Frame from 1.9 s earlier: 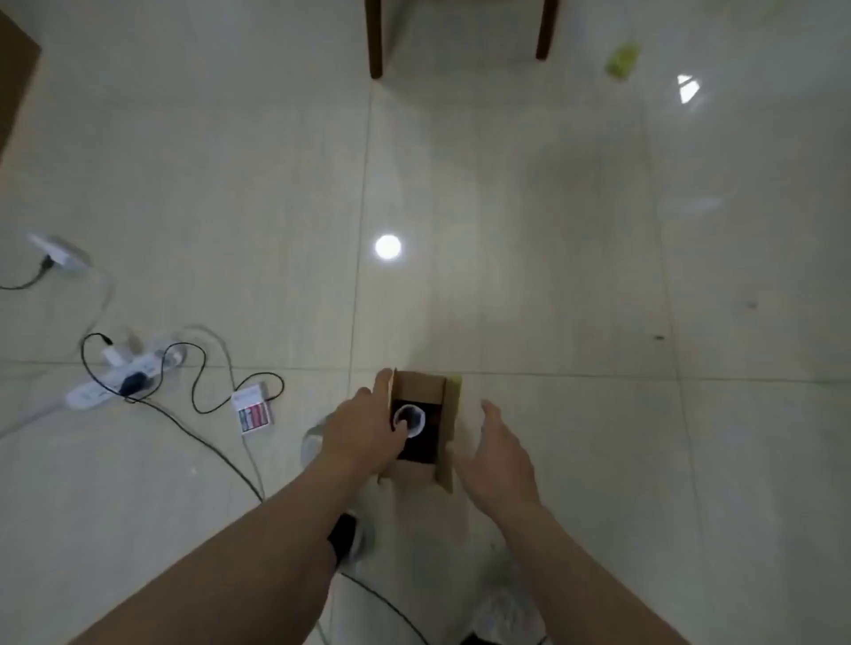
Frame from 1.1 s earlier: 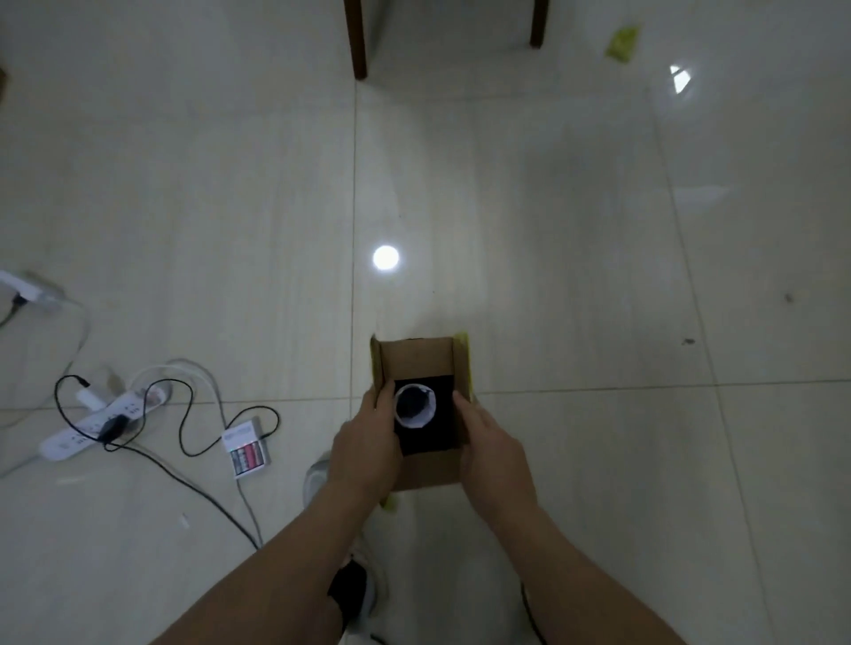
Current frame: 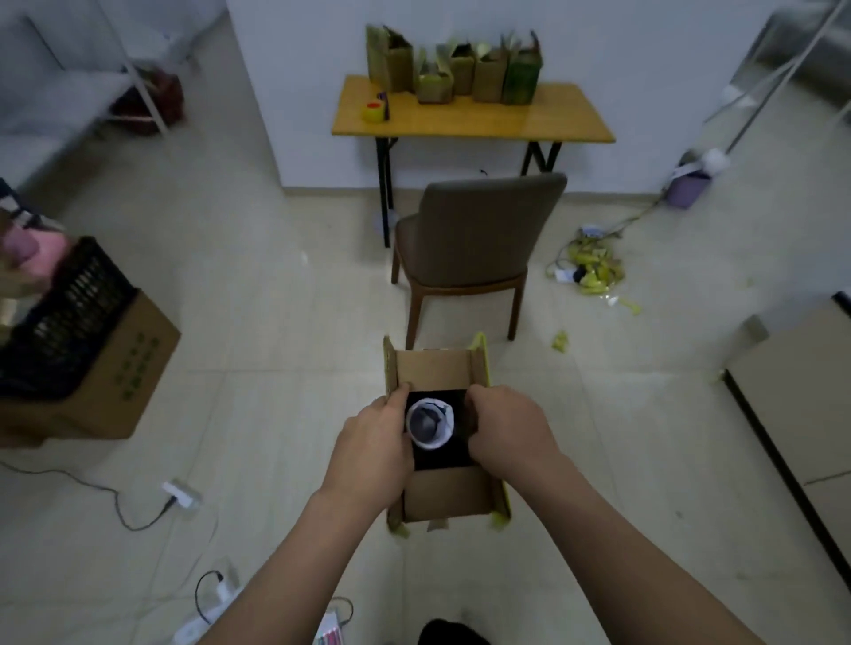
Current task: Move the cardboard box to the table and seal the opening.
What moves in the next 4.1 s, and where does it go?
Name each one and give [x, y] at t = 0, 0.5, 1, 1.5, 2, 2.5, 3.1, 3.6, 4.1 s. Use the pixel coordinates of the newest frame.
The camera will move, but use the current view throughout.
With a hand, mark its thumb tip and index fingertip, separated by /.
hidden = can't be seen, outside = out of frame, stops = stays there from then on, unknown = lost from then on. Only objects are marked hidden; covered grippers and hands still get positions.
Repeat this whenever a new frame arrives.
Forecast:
brown cardboard box with yellow tape and shipping labels: [441, 432] [398, 293] [371, 223] [322, 188] [311, 141] [328, 113] [326, 75] [346, 45] [378, 34]
left hand: [400, 429]/[407, 378] [370, 285]/[371, 259] [346, 212]/[335, 178] [297, 184]/[294, 160] [288, 135]/[291, 118] [306, 103]/[313, 103] [307, 71]/[316, 67] [328, 38]/[336, 33] [363, 26]/[371, 19]
right hand: [478, 427]/[476, 414] [435, 288]/[419, 272] [397, 217]/[389, 170] [345, 177]/[339, 167] [332, 137]/[327, 120] [350, 113]/[345, 100] [344, 78]/[341, 67] [363, 47]/[360, 41] [394, 40]/[390, 33]

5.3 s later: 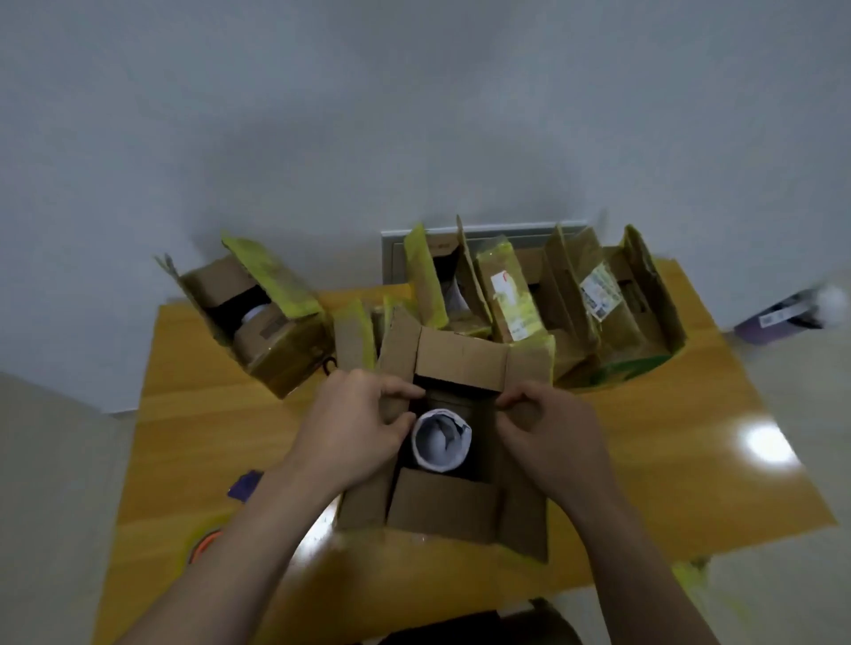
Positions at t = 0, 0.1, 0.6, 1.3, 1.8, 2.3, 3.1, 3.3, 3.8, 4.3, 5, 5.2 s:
brown cardboard box with yellow tape and shipping labels: [452, 436] [470, 438] [485, 467] [497, 487] [510, 514] [517, 480] [538, 497] [525, 512] [501, 509] [493, 506] [482, 501] [482, 503]
left hand: [414, 406]/[423, 387] [444, 411]/[448, 389] [464, 433]/[468, 407] [489, 471]/[484, 436] [488, 531]/[499, 508] [508, 493]/[486, 438] [559, 543]/[491, 505] [551, 576]/[490, 551] [492, 539]/[461, 532] [498, 536]/[472, 472] [506, 536]/[482, 458] [510, 541]/[481, 459]
right hand: [497, 410]/[496, 405] [510, 399]/[517, 405] [518, 418]/[527, 425] [530, 471]/[537, 409] [552, 493]/[561, 455] [576, 447]/[588, 422] [608, 460]/[622, 425] [584, 468]/[588, 428] [560, 450]/[552, 458] [520, 488]/[510, 446] [503, 537]/[488, 458] [498, 550]/[486, 456]

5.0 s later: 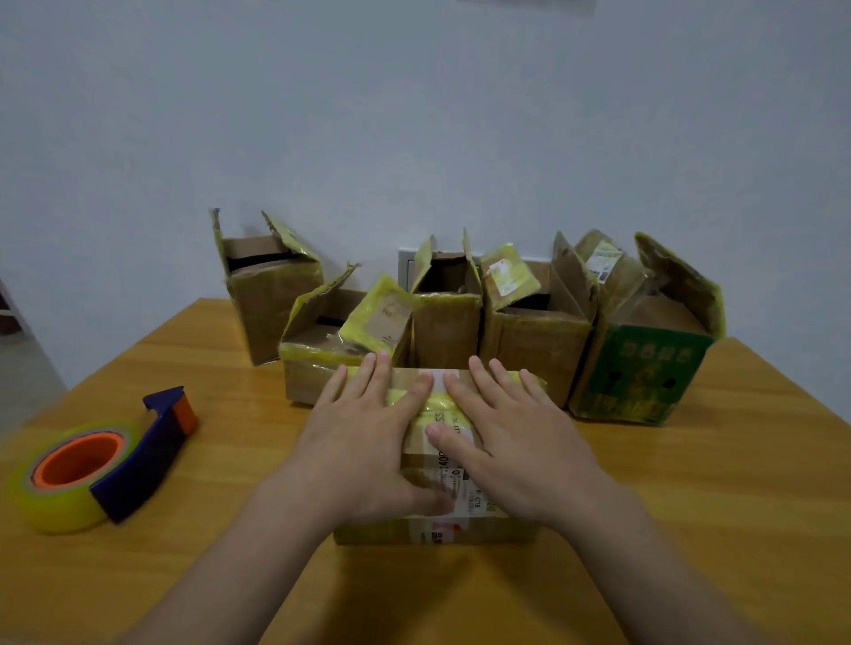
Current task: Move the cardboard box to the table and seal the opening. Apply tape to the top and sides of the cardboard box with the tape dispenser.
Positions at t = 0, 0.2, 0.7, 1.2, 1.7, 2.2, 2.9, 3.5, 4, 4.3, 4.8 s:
brown cardboard box with yellow tape and shipping labels: [436, 460] [434, 458] [434, 462] [441, 469] [444, 485] [445, 492] [445, 492] [445, 492] [445, 492] [445, 492] [436, 498]
blue and orange tape dispenser: [106, 461] [106, 461] [107, 446] [149, 437] [334, 332] [417, 343] [424, 360] [402, 374] [409, 385] stops
left hand: [459, 495]/[435, 359] [459, 484]/[434, 358] [207, 412]/[146, 378] [144, 424]/[142, 409] [329, 263]/[322, 286] [422, 288]/[418, 305] [448, 307]/[440, 318] [433, 324]/[430, 320] [467, 333]/[449, 342] [470, 336]/[456, 347] [470, 333]/[453, 349]
right hand: [436, 424]/[444, 361] [424, 435]/[442, 358] [415, 455]/[436, 364] [425, 424]/[431, 375] [480, 350]/[451, 360] [520, 336]/[500, 345] [517, 354]/[510, 365] [535, 375]/[537, 383] [526, 384]/[532, 387] [519, 388]/[529, 386] [503, 450]/[499, 375]

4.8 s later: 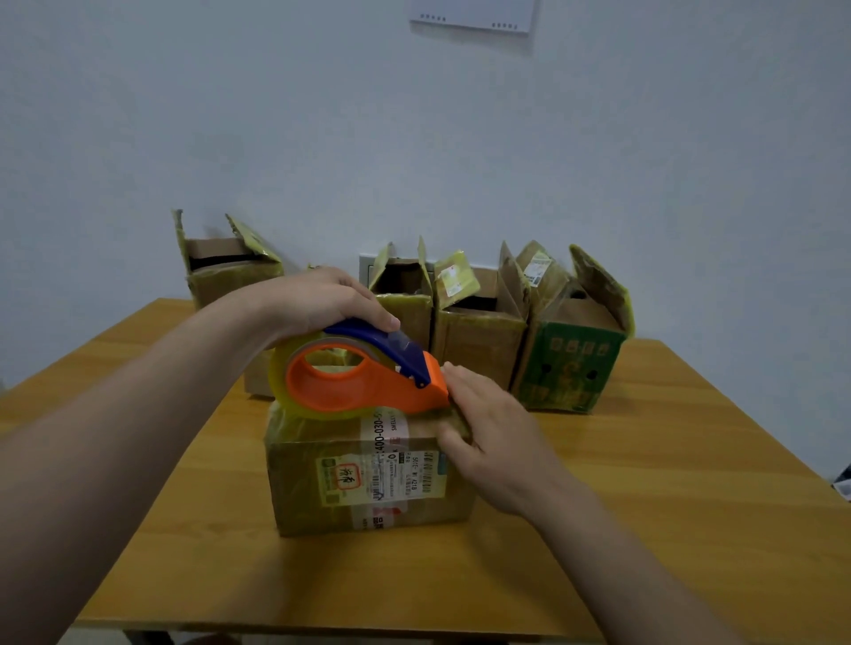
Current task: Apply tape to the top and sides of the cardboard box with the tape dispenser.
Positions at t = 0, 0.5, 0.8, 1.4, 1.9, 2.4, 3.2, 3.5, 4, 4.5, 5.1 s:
brown cardboard box with yellow tape and shipping labels: [372, 461] [373, 461] [373, 461] [379, 457] [378, 456] [379, 455] [378, 454] [376, 451] [377, 449] [375, 448] [425, 450]
blue and orange tape dispenser: [356, 370] [358, 363] [343, 363] [322, 370] [298, 355] [302, 368] [285, 366] [233, 349] [233, 373] [191, 376] [259, 385]
left hand: [405, 321]/[393, 335] [384, 309]/[371, 333] [384, 308]/[370, 325] [368, 313]/[353, 328] [345, 311]/[309, 321] [347, 315]/[331, 329] [335, 315]/[323, 328] [290, 308]/[269, 318] [271, 324]/[259, 351] [224, 324]/[226, 348] [288, 331]/[285, 356]
right hand: [432, 421]/[434, 360] [375, 444]/[429, 360] [382, 444]/[440, 359] [364, 456]/[419, 362] [374, 457]/[423, 366] [336, 457]/[394, 362] [318, 453]/[383, 364] [325, 453]/[381, 369] [281, 457]/[342, 360] [269, 464]/[344, 357] [313, 445]/[365, 359]

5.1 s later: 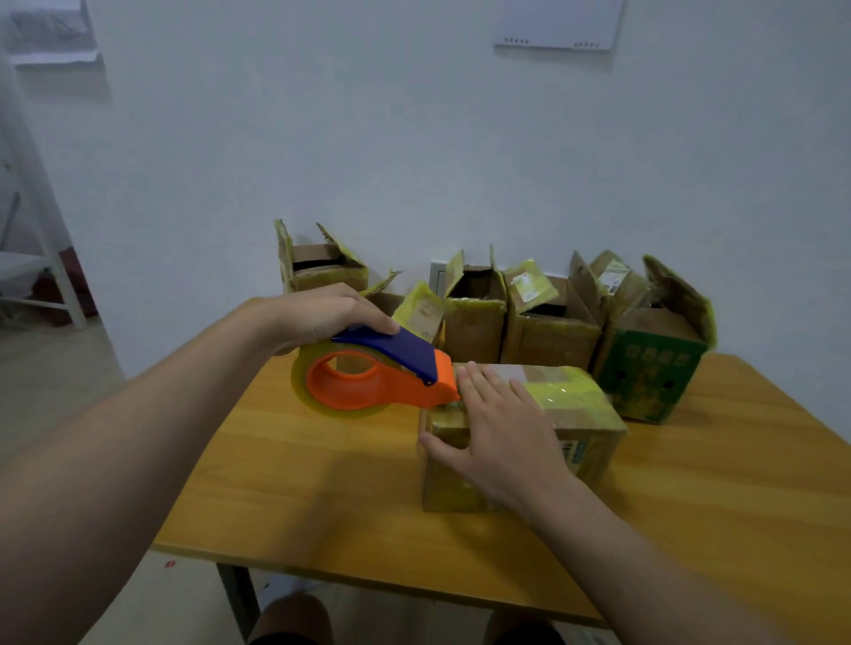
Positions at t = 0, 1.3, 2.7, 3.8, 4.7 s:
brown cardboard box with yellow tape and shipping labels: [519, 438] [520, 436] [477, 431] [482, 428] [460, 440]
blue and orange tape dispenser: [372, 371] [332, 363] [379, 314] [409, 325] [447, 323]
left hand: [399, 326]/[393, 348] [370, 328]/[357, 342] [350, 273]/[346, 294] [388, 285]/[378, 306] [446, 284]/[420, 291]
right hand: [418, 426]/[457, 355] [414, 424]/[440, 352] [402, 403]/[416, 400] [416, 407]/[417, 383] [472, 444]/[491, 362]

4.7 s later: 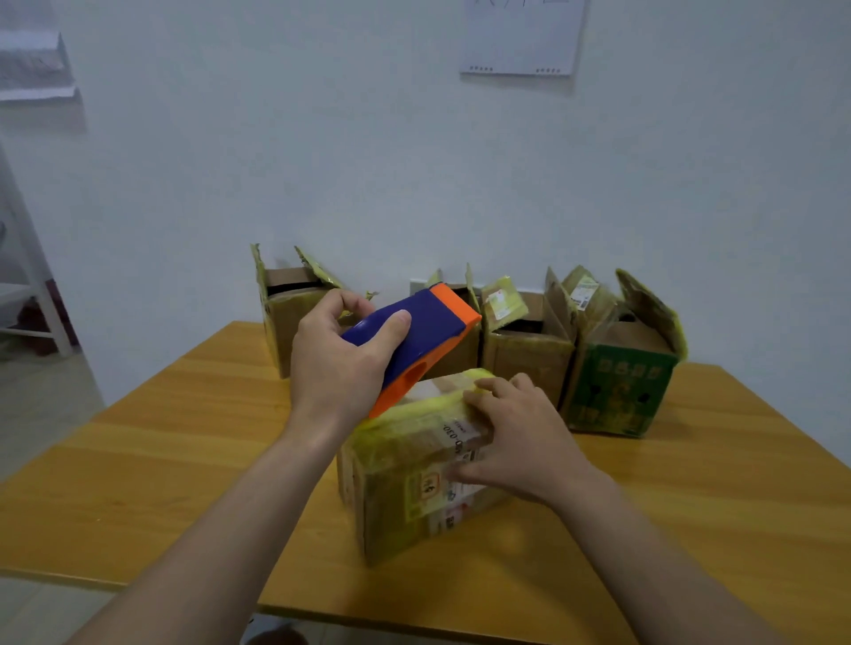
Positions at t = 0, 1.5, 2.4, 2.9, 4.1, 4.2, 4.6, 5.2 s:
brown cardboard box with yellow tape and shipping labels: [425, 463] [451, 481] [443, 464] [450, 482] stops
blue and orange tape dispenser: [406, 346] [385, 386] [373, 396] [386, 407] [391, 409] [389, 411] [329, 422] [314, 429]
left hand: [403, 307]/[378, 314] [363, 339]/[353, 342] [363, 354]/[363, 366] [374, 360]/[374, 356] [361, 380]/[375, 351] [371, 388]/[377, 350] [330, 383]/[345, 362] [321, 392]/[343, 364]
right hand: [439, 466]/[461, 381] [441, 480]/[434, 427] [482, 439]/[449, 421] [490, 381]/[462, 404] [472, 383]/[457, 400] [475, 383]/[462, 401] [508, 414]/[502, 434] [490, 437]/[491, 455]

